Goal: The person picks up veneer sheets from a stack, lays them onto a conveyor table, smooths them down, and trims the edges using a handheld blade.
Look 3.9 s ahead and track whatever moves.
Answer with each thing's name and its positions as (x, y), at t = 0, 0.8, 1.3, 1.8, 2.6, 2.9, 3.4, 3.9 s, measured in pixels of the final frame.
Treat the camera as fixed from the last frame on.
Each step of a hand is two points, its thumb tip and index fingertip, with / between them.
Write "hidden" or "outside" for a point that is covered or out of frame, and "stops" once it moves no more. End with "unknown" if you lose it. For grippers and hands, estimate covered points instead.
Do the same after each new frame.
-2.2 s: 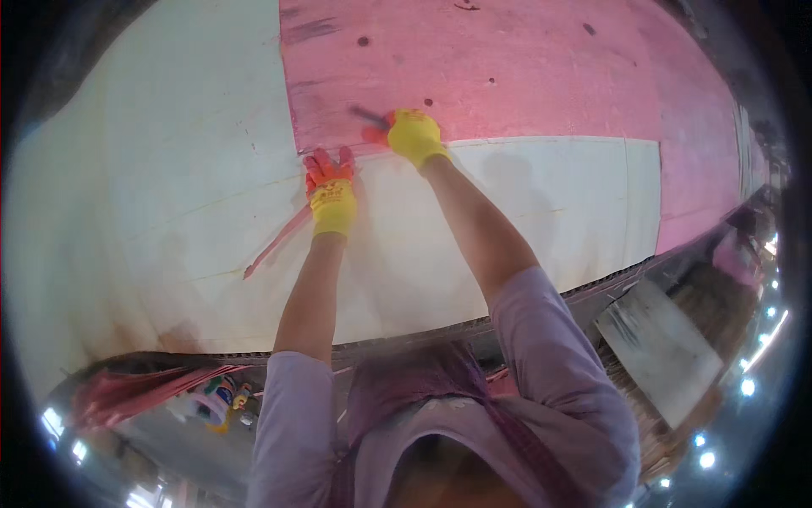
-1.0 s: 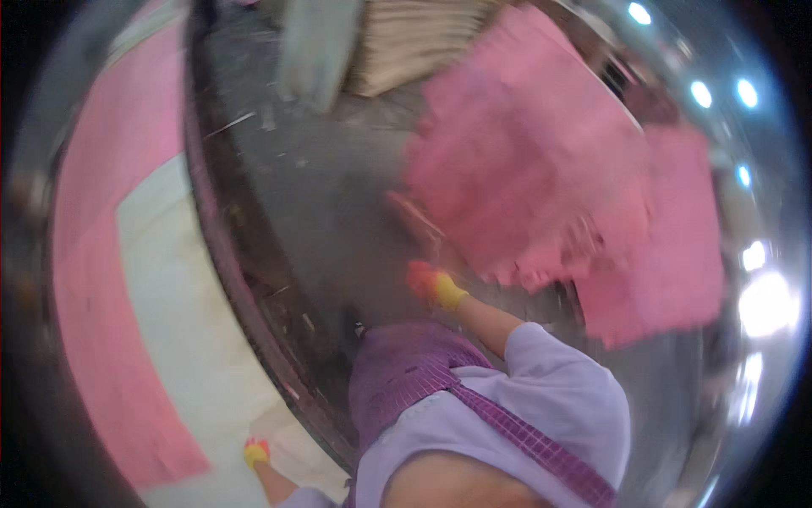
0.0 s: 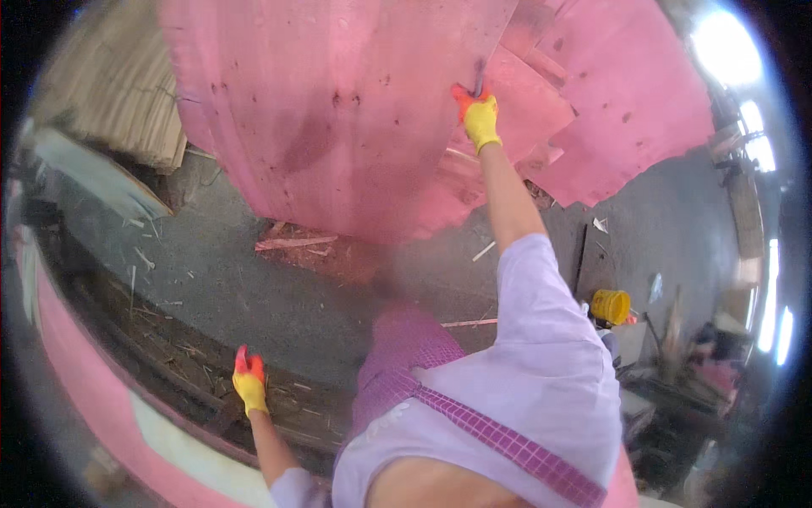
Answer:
handheld blade: (480, 79) (280, 391) (273, 368) (312, 327) (206, 379) outside outside outside
dark-speckled pink veneer sheet: (336, 102) (208, 265) (171, 308) (192, 401) (152, 412) outside outside outside
left hand: (259, 359)/(248, 348) (309, 331)/(293, 317) (272, 366)/(252, 354) (254, 463)/(243, 463) outside outside outside outside
right hand: (459, 93)/(467, 96) (298, 374)/(281, 359) (281, 382)/(269, 369) (312, 341)/(312, 343) (186, 369)/(193, 381) outside outside outside

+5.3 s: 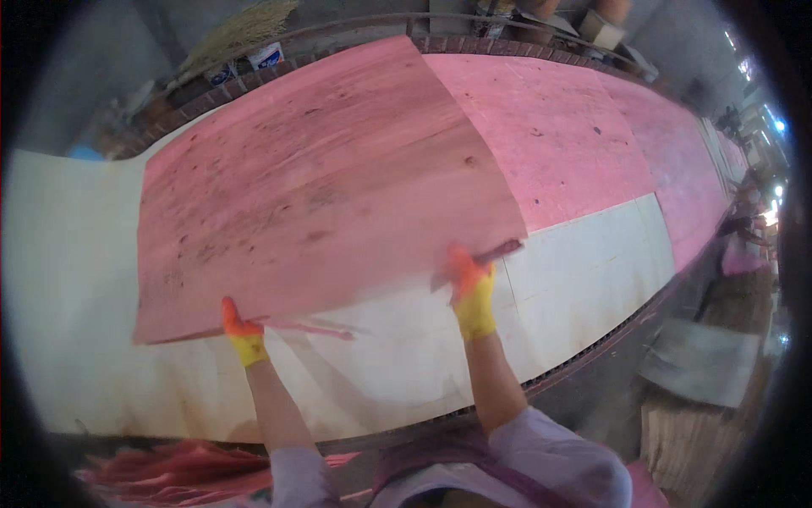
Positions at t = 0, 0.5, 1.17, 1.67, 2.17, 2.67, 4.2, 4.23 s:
handheld blade: (482, 260) (450, 260) (443, 254) (435, 255) (533, 415) hidden outside outside
thin pink veneer strip: (304, 329) (309, 324) (274, 348) (333, 407) hidden hidden outside outside
dark-speckled pink veneer sheet: (317, 197) (293, 187) (370, 201) (591, 246) stops
left hand: (225, 309)/(226, 297) (254, 280)/(257, 277) (239, 276)/(251, 282) (382, 387)/(372, 347) (360, 320)/(350, 325) (468, 370)/(461, 355) outside outside
right hand: (458, 261)/(452, 249) (437, 254)/(436, 252) (430, 247)/(427, 260) (426, 278)/(433, 282) (525, 415)/(525, 401) outside outside outside

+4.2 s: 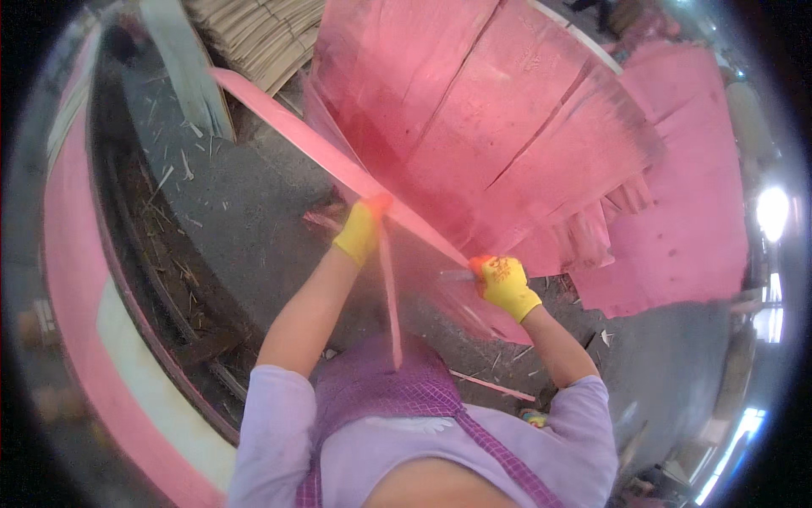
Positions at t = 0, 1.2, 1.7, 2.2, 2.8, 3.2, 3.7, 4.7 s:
handheld blade: (459, 276) hidden (191, 233) (196, 234) (201, 234) (176, 230) (92, 254) (156, 200)
thin pink veneer strip: (390, 286) (132, 85) hidden hidden hidden hidden hidden (297, 371)
cracked pink veneer sheet: (400, 222) (220, 130) (123, 167) (102, 294) (175, 328) (183, 330) (152, 330) (174, 322)
right hand: (482, 282)/(481, 272) (322, 216)/(315, 212) (191, 210)/(184, 219) (179, 264)/(180, 275) (198, 249)/(205, 255) (171, 240)/(174, 244) (96, 269)/(99, 270) (155, 208)/(156, 206)

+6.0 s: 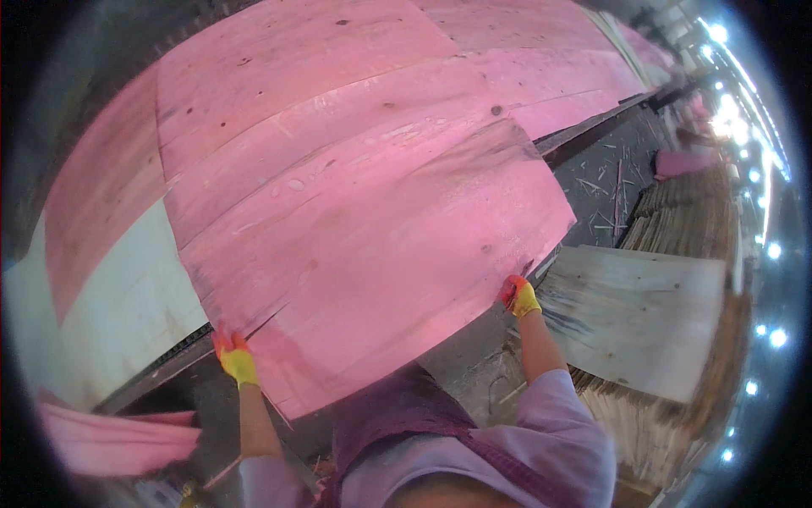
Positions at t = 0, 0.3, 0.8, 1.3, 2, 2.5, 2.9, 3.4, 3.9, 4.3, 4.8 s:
handheld blade: (521, 278) (521, 280) (502, 247) (415, 147) (525, 151) (512, 172) (519, 171) (478, 189) (466, 184) (363, 201) hidden
thin pink veneer strip: (269, 400) hidden hidden hidden hidden hidden hidden hidden (285, 312) (276, 332) (244, 299)
cracked pink veneer sheet: (362, 229) (363, 218) (344, 206) (364, 183) stops
left hand: (239, 336)/(224, 323) (328, 255)/(328, 232) (325, 211)/(323, 191) (319, 188)/(325, 170) (322, 238)/(345, 199) (316, 234)/(339, 195) (337, 227)/(359, 185) (350, 216)/(372, 173) (316, 228)/(310, 219) (271, 236)/(269, 235) (267, 223)/(266, 223)
right hand: (512, 277)/(514, 286) (511, 279)/(511, 288) (493, 255)/(503, 245) (411, 163)/(424, 138) (516, 149)/(510, 150) (503, 163)/(501, 167) (517, 155)/(514, 163) (474, 179)/(469, 190) (461, 163)/(449, 172) (377, 204)/(367, 204) (246, 305)/(243, 297)

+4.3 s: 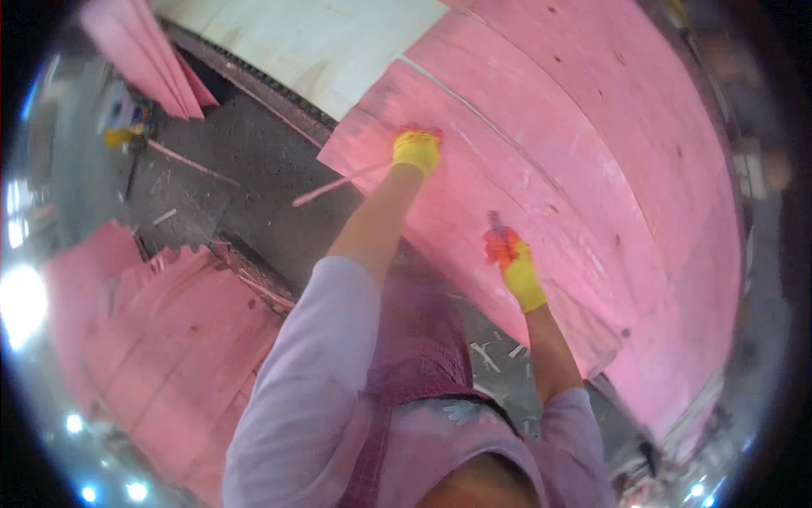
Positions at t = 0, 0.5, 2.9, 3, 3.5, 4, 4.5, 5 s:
handheld blade: (497, 231) hidden (611, 331) (590, 311) (593, 303) (595, 334) (595, 357) hidden
thin pink veneer strip: (345, 182) (362, 137) hidden hidden (375, 278) (365, 366) (374, 433) hidden
long pink veneer offcut: hidden hidden (515, 309) (524, 308) (521, 325) (487, 358) (479, 382) (423, 372)
left hand: (434, 144)/(434, 140) (445, 137)/(444, 134) (438, 219)/(437, 207) (460, 219)/(462, 206) (424, 270)/(423, 262) (415, 351)/(417, 346) (424, 407)/(426, 405) (310, 431)/(306, 424)
right hand: (498, 246)/(496, 235) (358, 144)/(364, 136) (608, 341)/(615, 332) (582, 331)/(597, 313) (580, 327)/(598, 301) (580, 350)/(583, 343) (594, 362)/(598, 357) (595, 357)/(596, 357)

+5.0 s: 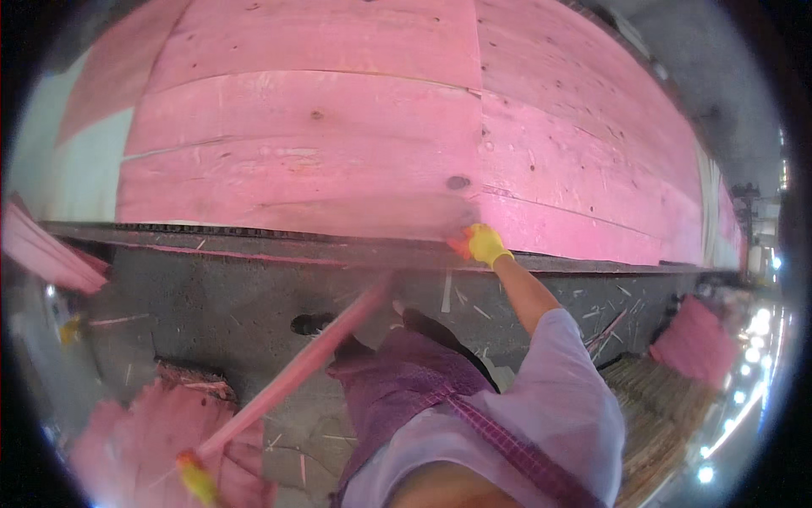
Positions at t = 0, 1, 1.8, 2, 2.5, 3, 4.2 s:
handheld blade: hidden hidden hidden hidden (65, 197) (104, 208) (103, 215)
thin pink veneer strip: hidden hidden hidden (34, 352) (70, 317) (78, 241) (85, 241)
long pink veneer offcut: (285, 378) (156, 431) hidden hidden (99, 175) (83, 180) (97, 169)
left hand: (193, 460)/(186, 454) (137, 506)/(121, 492) unknown
right hand: (453, 246)/(465, 245) (191, 328)/(184, 301) unknown

